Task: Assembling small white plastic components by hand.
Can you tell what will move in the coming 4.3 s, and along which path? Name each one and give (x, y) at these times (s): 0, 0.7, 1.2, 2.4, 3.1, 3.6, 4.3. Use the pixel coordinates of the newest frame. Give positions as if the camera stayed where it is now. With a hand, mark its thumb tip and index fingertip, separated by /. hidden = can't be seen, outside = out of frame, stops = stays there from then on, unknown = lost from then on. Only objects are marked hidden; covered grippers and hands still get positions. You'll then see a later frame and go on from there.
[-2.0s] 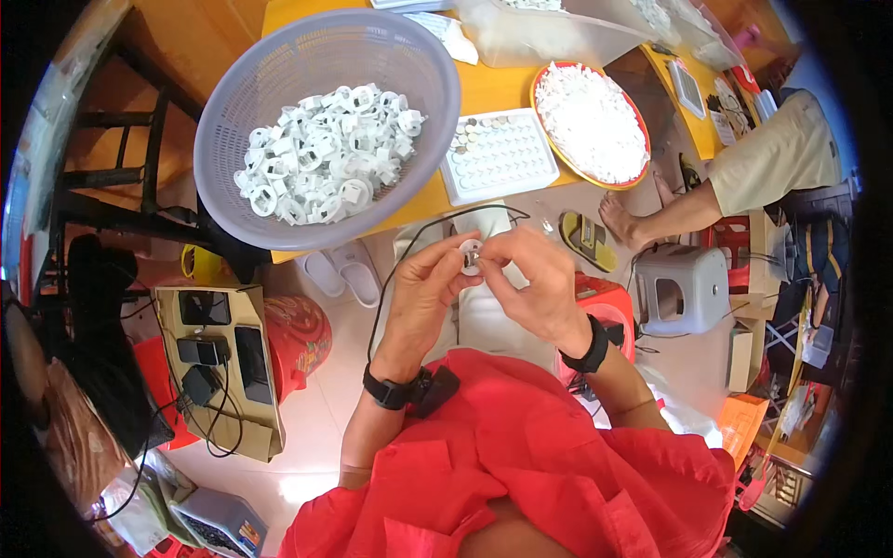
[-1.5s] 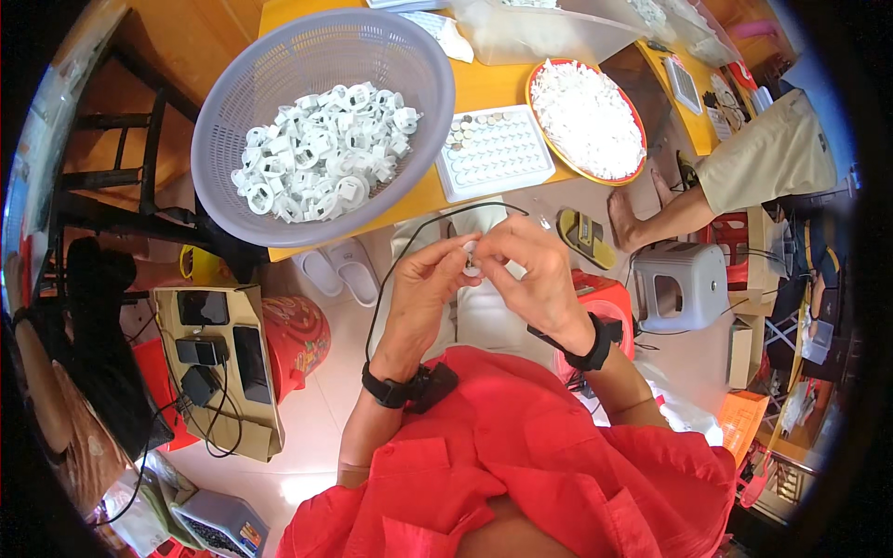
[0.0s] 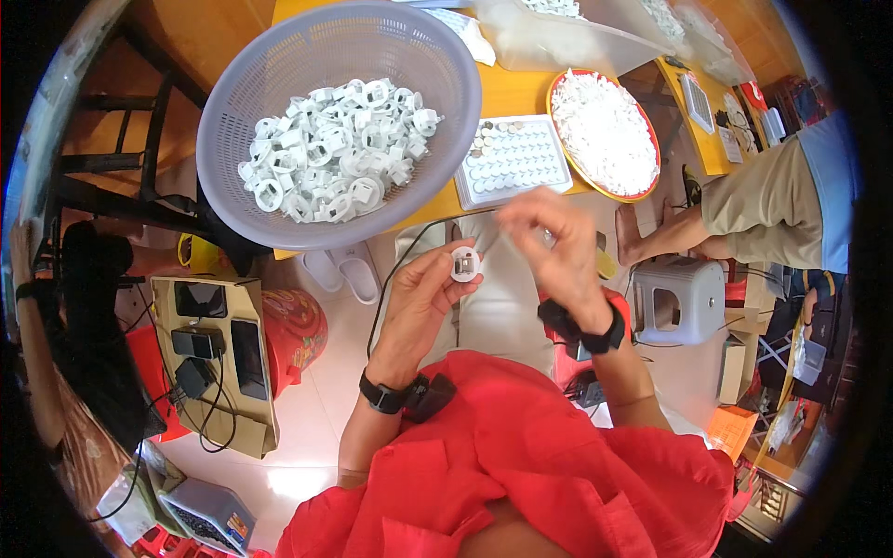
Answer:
round white plastic light housing: (465, 264) (469, 264) (471, 264) (480, 282) (472, 276) (477, 280) (478, 281)
silver button cell battery: hidden (470, 265) (472, 264) (480, 280) (472, 278) (476, 280) hidden
left hand: (444, 255)/(469, 244) (456, 258)/(472, 241) (460, 256)/(476, 244) (471, 279)/(485, 258) stops
right hand: (515, 220)/(511, 213) (490, 277)/(482, 262) (489, 265)/(486, 257) (489, 282)/(492, 270) (487, 280)/(485, 270) (485, 279)/(489, 275) (481, 277)/(490, 267)

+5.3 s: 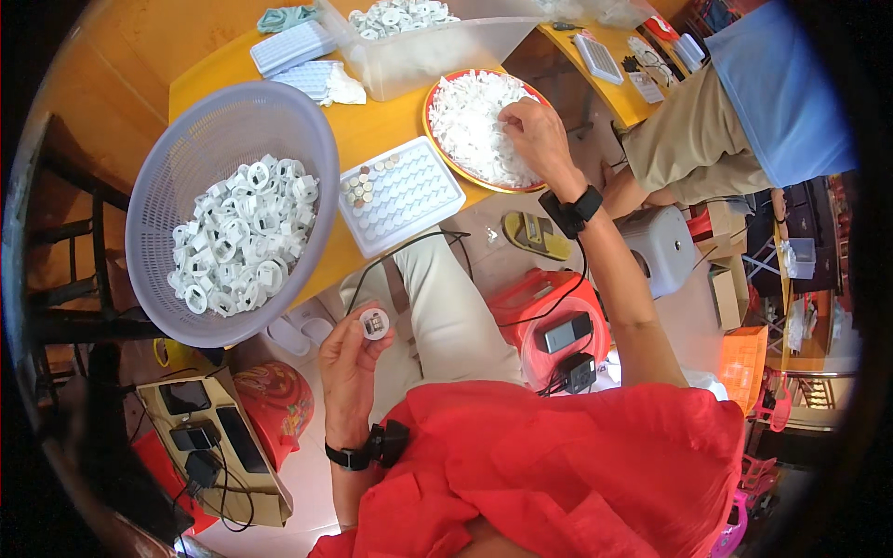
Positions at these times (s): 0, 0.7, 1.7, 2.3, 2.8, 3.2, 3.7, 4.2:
round white plastic light housing: (374, 324) (380, 328) (383, 325) (389, 328) (389, 335) (392, 336) (387, 328) (397, 322)
small white plastic battery cover: hidden (457, 202) (405, 296) (401, 324) (391, 339) (392, 340) (388, 327) (397, 320)
left hand: (351, 322)/(368, 306) (354, 326)/(376, 310) (358, 322)/(381, 307) (369, 325)/(388, 307) (373, 331)/(388, 315) (376, 329)/(389, 314) (389, 330)/(394, 310) (395, 326)/(394, 307)
right hand: (513, 126)/(507, 118) (467, 204)/(459, 194) (408, 301)/(403, 296) (411, 329)/(399, 308) (405, 334)/(394, 325) (405, 330)/(397, 325) (409, 325)/(396, 316) (409, 319)/(407, 312)

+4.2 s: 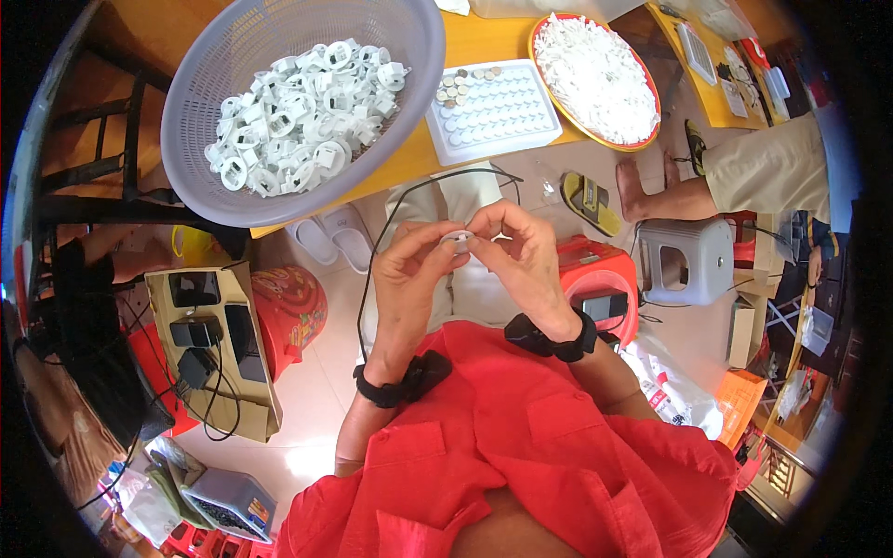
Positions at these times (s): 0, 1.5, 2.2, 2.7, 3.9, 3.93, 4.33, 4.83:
round white plastic light housing: (458, 241) (452, 240) (453, 228) (443, 236) outside outside hidden hidden
left hand: (455, 245)/(459, 225) (445, 258)/(446, 230) (439, 243)/(440, 215) (434, 244)/(433, 224) unknown
right hand: (471, 241)/(471, 234) (466, 243)/(458, 227) (465, 231)/(459, 214) (454, 248)/(459, 234) outside outside (396, 58)/(385, 45) (404, 68)/(386, 58)

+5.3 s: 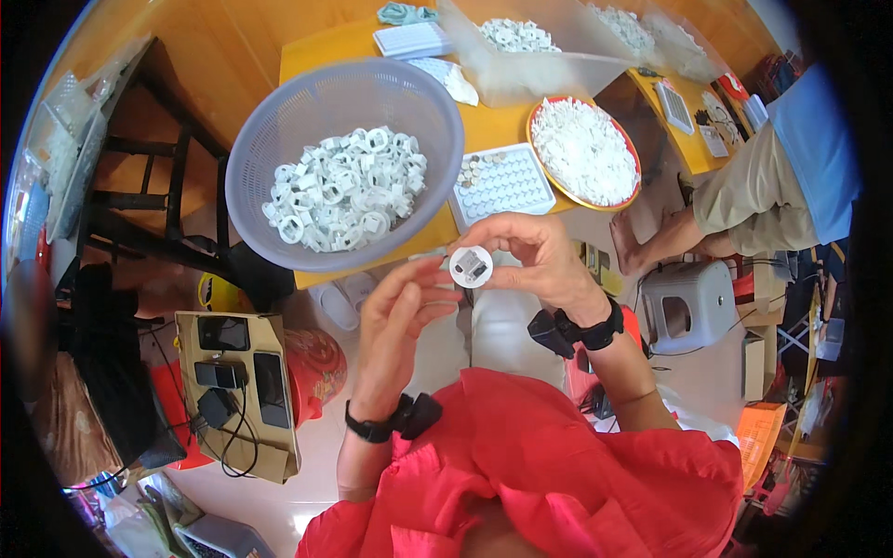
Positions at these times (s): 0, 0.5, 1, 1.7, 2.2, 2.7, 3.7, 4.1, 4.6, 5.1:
round white plastic light housing: (470, 266) (485, 288) (483, 280) (452, 280) (451, 285) (452, 285) (460, 287) (465, 293) (463, 298) (466, 290)
silver button cell battery: hidden hidden hidden hidden hidden hidden (474, 277) (465, 291) (462, 297) (468, 290)
left hand: (416, 288)/(438, 269) (463, 282)/(469, 261) (465, 291)/(475, 268) (425, 278)/(447, 264) (423, 282)/(444, 269) (427, 282)/(449, 271) (437, 284)/(456, 271) (448, 290)/(461, 277) (451, 295)/(463, 284) (444, 286)/(463, 277)
right hand: (479, 282)/(463, 242) (497, 305)/(486, 270) (483, 304)/(484, 266) (505, 160)/(502, 153) (512, 160)/(507, 150) (508, 158)/(505, 150) (487, 278)/(483, 265) (481, 289)/(475, 281) (480, 294)/(473, 287) (491, 284)/(479, 276)

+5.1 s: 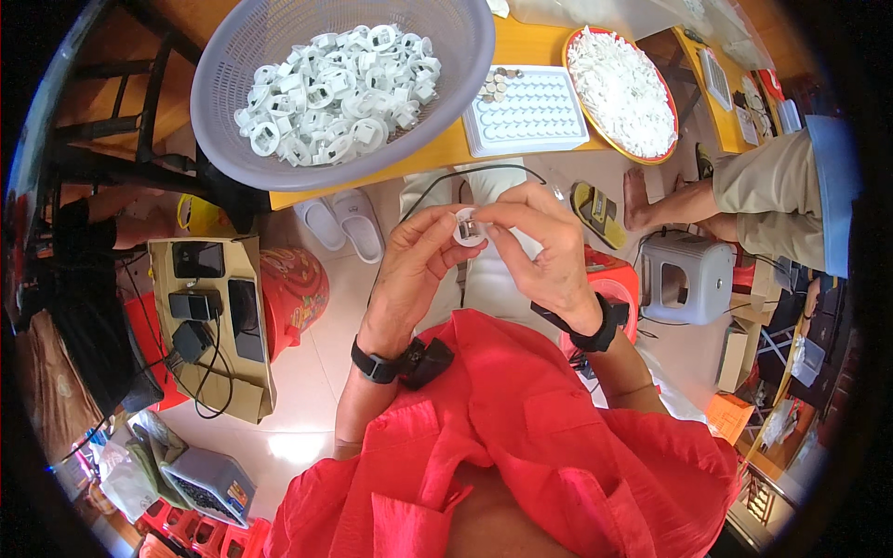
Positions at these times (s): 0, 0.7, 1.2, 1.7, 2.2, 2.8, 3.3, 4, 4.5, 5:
round white plastic light housing: (470, 227) (456, 228) (454, 228) (465, 232) (462, 234) (467, 230) (472, 248) (454, 236) (462, 238) (465, 235)
small white plastic battery cover: hidden hidden hidden hidden hidden hidden hidden hidden (602, 111) (581, 156)
left hand: (444, 219)/(468, 210) (431, 220)/(456, 211) (429, 221)/(452, 212) (444, 224)/(463, 213) (448, 226)/(460, 215) (455, 222)/(466, 211) (463, 243)/(475, 232) (433, 227)/(451, 220) (442, 228)/(461, 223) (448, 227)/(466, 219)
right hand: (502, 223)/(489, 213) (526, 78)/(518, 69) (524, 137)/(516, 127) (487, 231)/(485, 224) (480, 233)/(472, 225) (482, 229)/(478, 222) (477, 245)/(486, 239) (619, 127)/(620, 112) (609, 120)/(608, 104) (586, 161)/(574, 150)

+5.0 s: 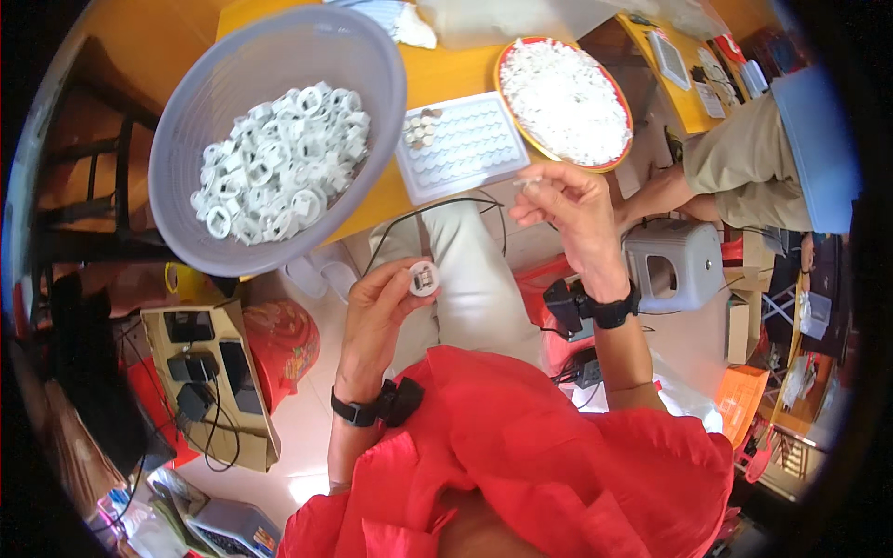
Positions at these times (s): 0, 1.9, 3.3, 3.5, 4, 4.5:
small white plastic battery cover: (527, 181) (428, 288) (431, 279) (428, 271) stops
left hand: (405, 273)/(423, 261) (413, 278)/(430, 267) (427, 280)/(430, 268) (422, 274)/(425, 264) (420, 281)/(417, 259) (421, 289)/(416, 261)
right hand: (533, 186)/(520, 175) (442, 287)/(435, 281) (436, 278)/(441, 273) (436, 272)/(441, 266) (435, 271)/(429, 260) (436, 277)/(430, 264)

